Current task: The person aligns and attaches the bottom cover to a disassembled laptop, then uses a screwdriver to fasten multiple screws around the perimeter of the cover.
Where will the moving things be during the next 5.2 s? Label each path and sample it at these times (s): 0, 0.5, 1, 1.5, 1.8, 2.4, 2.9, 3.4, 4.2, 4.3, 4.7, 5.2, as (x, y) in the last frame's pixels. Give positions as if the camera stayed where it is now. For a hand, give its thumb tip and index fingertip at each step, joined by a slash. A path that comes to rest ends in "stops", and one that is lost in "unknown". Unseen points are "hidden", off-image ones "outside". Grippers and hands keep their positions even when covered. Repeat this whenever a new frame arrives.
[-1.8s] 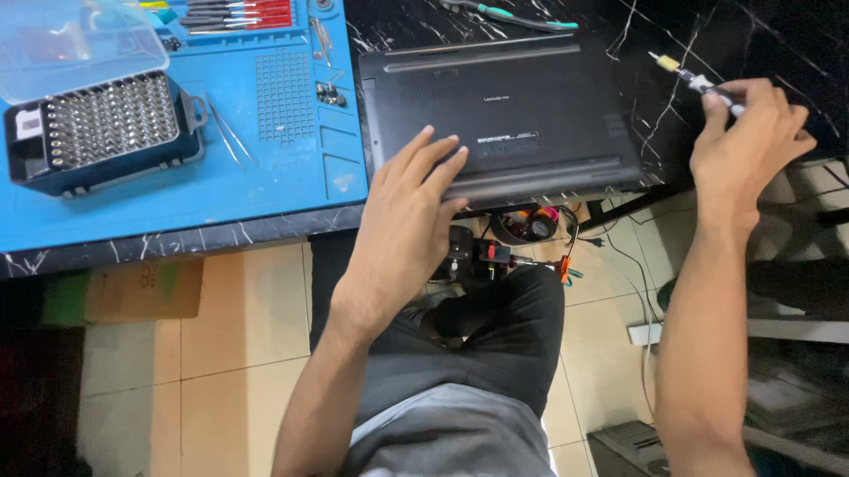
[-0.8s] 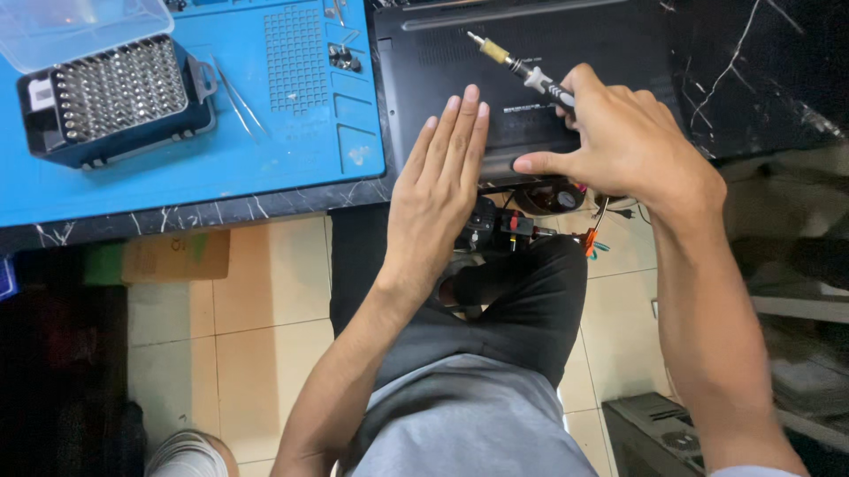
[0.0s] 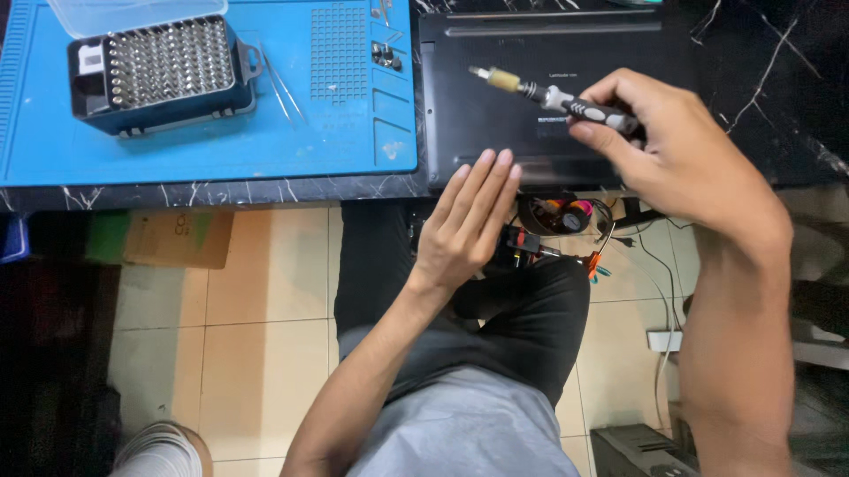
grey and black screwdriver with yellow tip: (564, 102) (499, 91) (455, 108) (448, 113) (437, 123) (399, 140) (398, 151) hidden hidden hidden hidden (463, 51)
left hand: (498, 198)/(517, 170) (458, 194)/(460, 191) (458, 195)/(461, 190) (456, 196)/(460, 191) (455, 197)/(459, 191) (459, 201)/(460, 190) (456, 203)/(458, 195) (443, 212)/(453, 207) (444, 214)/(457, 198) (446, 203)/(457, 195) (447, 209)/(456, 195) (445, 148)/(409, 134)
right hand: (572, 134)/(581, 122) (488, 72)/(513, 54) (438, 105)/(445, 65) (429, 112)/(429, 77) (422, 132)/(421, 98) (403, 146)/(378, 111) (396, 162)/(381, 134) (379, 178)/(377, 142) (382, 158)/(390, 125) (472, 177)/(386, 160) (439, 167)/(393, 145) (446, 65)/(457, 57)

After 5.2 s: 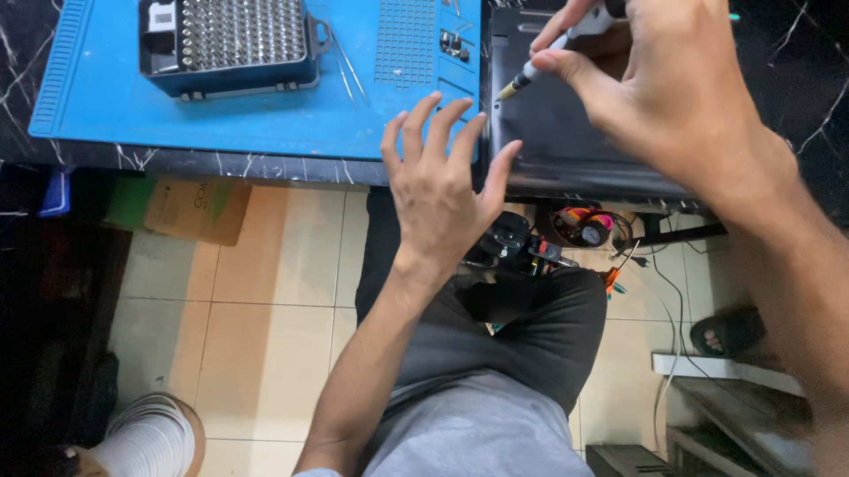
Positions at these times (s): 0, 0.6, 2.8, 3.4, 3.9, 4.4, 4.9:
grey and black screwdriver with yellow tip: (564, 44) (559, 49) (532, 38) (533, 37) (552, 32) outside outside
left hand: (518, 143)/(484, 124) (507, 140)/(492, 102) (504, 138)/(492, 100) (503, 136)/(491, 98) (503, 135)/(492, 96) (504, 91)/(500, 35) (508, 58)/outside
right hand: (542, 57)/(557, 49) (541, 63)/(563, 40) (515, 51)/(530, 31) (521, 56)/(533, 9) (529, 59)/(546, 9) outside outside

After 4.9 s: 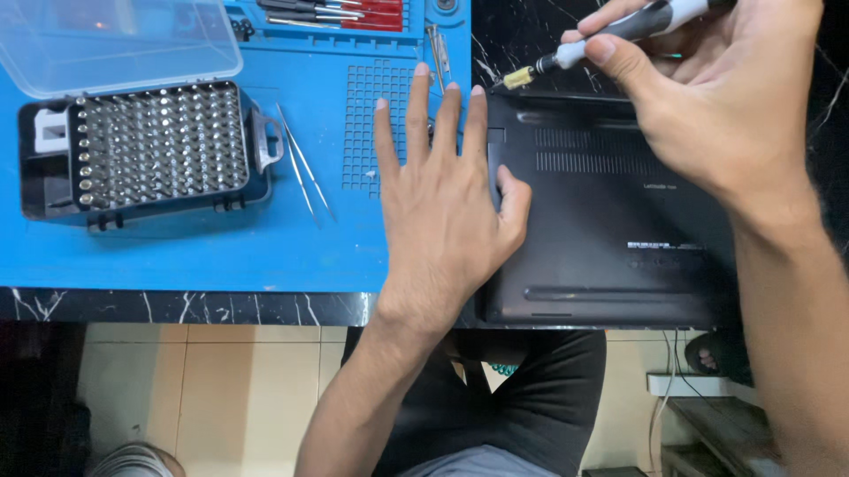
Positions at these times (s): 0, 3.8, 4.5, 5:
grey and black screwdriver with yellow tip: (613, 34) hidden outside outside
left hand: (507, 175)/(478, 93) (505, 180)/(485, 106) (673, 219)/(709, 123) (788, 234)/(798, 93)

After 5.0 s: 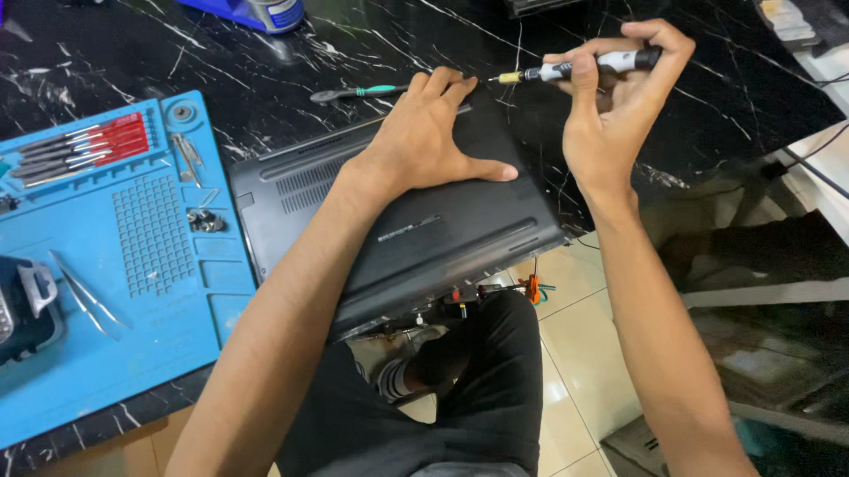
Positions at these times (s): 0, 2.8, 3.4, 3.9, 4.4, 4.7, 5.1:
grey and black screwdriver with yellow tip: (578, 66) (498, 19) (500, 8) (500, 5) (680, 157) (663, 173) (651, 172)
left hand: (512, 180)/(472, 75) (513, 181)/(472, 79) (513, 180)/(468, 83) (512, 180)/(470, 82) (527, 207)/(525, 161) (524, 209)/(529, 165) (525, 208)/(532, 166)
right hand: (581, 51)/(623, 38) (464, 14)/(511, 13) (477, 16)/outside (490, 21)/outside (666, 140)/(747, 136) (661, 165)/(728, 152) (643, 165)/(708, 149)

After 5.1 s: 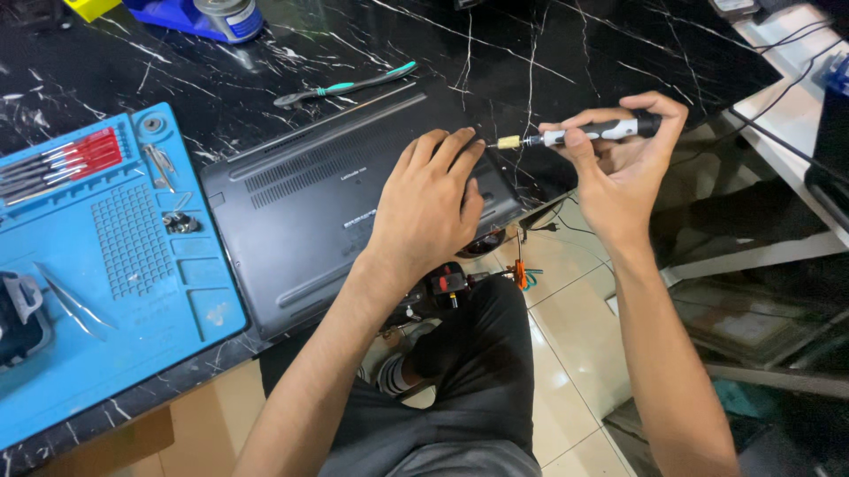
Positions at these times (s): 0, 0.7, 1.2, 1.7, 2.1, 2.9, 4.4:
grey and black screwdriver with yellow tip: (577, 134) (556, 108) (512, 88) (512, 75) (516, 82) (519, 86) (509, 94)
right hand: (569, 129)/(622, 108) (537, 114)/(575, 76) (490, 99)/(512, 73) (489, 85)/(505, 62) (505, 98)/(509, 53) (487, 83)/(535, 54) (488, 102)/(505, 85)

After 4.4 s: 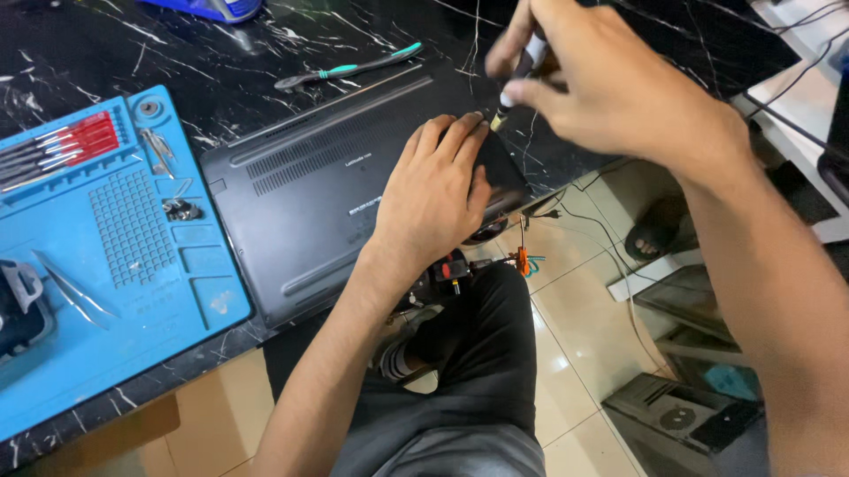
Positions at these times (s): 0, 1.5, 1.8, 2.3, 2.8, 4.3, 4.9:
grey and black screwdriver with yellow tip: (520, 74) (640, 180) (642, 167) (618, 135) (613, 143) (608, 136) (606, 148)
left hand: (482, 171)/(483, 121) (502, 226)/(526, 180) (503, 225)/(523, 180) (507, 220)/(527, 175) (517, 209)/(525, 169) stops
right hand: (498, 83)/(517, 65) (643, 167)/(694, 172) (632, 161)/(689, 149) (596, 131)/(641, 106) (570, 136)/(640, 111) (581, 139)/(633, 110) (580, 154)/(621, 129)

